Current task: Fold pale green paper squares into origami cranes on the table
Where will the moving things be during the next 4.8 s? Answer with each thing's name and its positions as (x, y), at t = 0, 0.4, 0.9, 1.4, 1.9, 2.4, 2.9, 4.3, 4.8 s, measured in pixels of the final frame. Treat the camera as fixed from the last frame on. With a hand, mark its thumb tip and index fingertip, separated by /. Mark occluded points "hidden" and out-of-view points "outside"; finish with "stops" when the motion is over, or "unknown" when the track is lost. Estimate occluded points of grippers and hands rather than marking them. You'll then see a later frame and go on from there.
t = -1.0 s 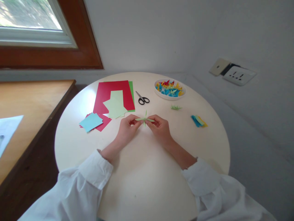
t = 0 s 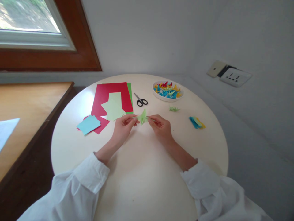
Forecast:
pale green origami crane: (142, 117) (147, 122) (145, 124) stops
left hand: (139, 118)/(139, 118) (141, 124)/(142, 122) (138, 127)/(143, 124) (144, 124)/(143, 126) (143, 125)/(141, 127) (140, 128)/(140, 128) (142, 127)/(140, 129) (139, 124)/(138, 125) (142, 126)/(138, 126)
right hand: (148, 119)/(146, 118) (143, 126)/(148, 112) (145, 128)/(147, 127) (144, 125)/(146, 126) stops

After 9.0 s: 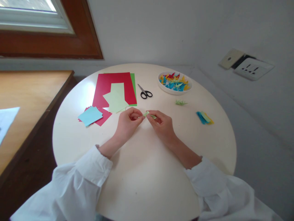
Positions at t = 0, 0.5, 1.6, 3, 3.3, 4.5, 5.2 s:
pale green origami crane: (148, 115) (149, 115) (148, 114) (149, 113) (148, 114) (141, 116) (138, 118)

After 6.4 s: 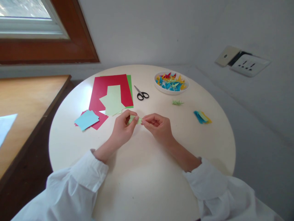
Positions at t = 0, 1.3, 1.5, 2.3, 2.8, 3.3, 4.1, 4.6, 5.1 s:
left hand: (140, 116)/(137, 119) (141, 118)/(136, 120) (141, 118)/(136, 120) (139, 117)/(136, 115) (138, 115)/(134, 113) (138, 117)/(134, 114) (140, 118)/(137, 116) (142, 118)/(139, 117) (138, 118)/(137, 121)
right hand: (142, 122)/(144, 123) (142, 122)/(146, 123) (143, 122)/(146, 123) (141, 121)/(145, 120) (143, 120)/(146, 119) (142, 121)/(145, 120) (138, 123)/(143, 119) (139, 122)/(144, 119) (142, 121)/(146, 117)

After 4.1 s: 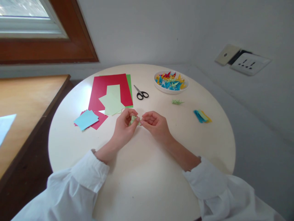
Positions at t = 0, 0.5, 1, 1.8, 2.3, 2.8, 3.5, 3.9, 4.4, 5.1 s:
pale green origami crane: (135, 120) (136, 119) (141, 118) (143, 116) (143, 115) (143, 114) (142, 114) (141, 113) (141, 113) (142, 116)
right hand: (138, 122)/(143, 118) (139, 122)/(144, 119) (142, 120)/(146, 117) (144, 118)/(146, 117) (146, 118)/(142, 120) (147, 118)/(141, 118) (144, 118)/(139, 118) (144, 118)/(139, 118) (145, 119)/(137, 117) (144, 118)/(146, 110)

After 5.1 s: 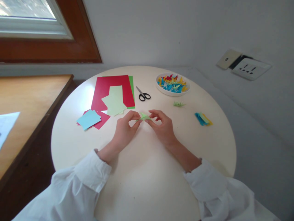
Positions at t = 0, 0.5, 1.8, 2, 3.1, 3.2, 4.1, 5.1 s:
left hand: (141, 120)/(139, 119) (141, 120)/(139, 119) (141, 121)/(142, 118) (140, 120)/(142, 118) (143, 120)/(140, 121) (141, 117)/(140, 116) (140, 118)/(140, 118) (138, 114)/(137, 116)
right hand: (146, 119)/(148, 112) (144, 121)/(147, 113) (141, 126)/(143, 116) (142, 124)/(144, 115) (144, 122)/(145, 115) (145, 120)/(146, 115) (154, 110)/(148, 113) (150, 115)/(151, 114)

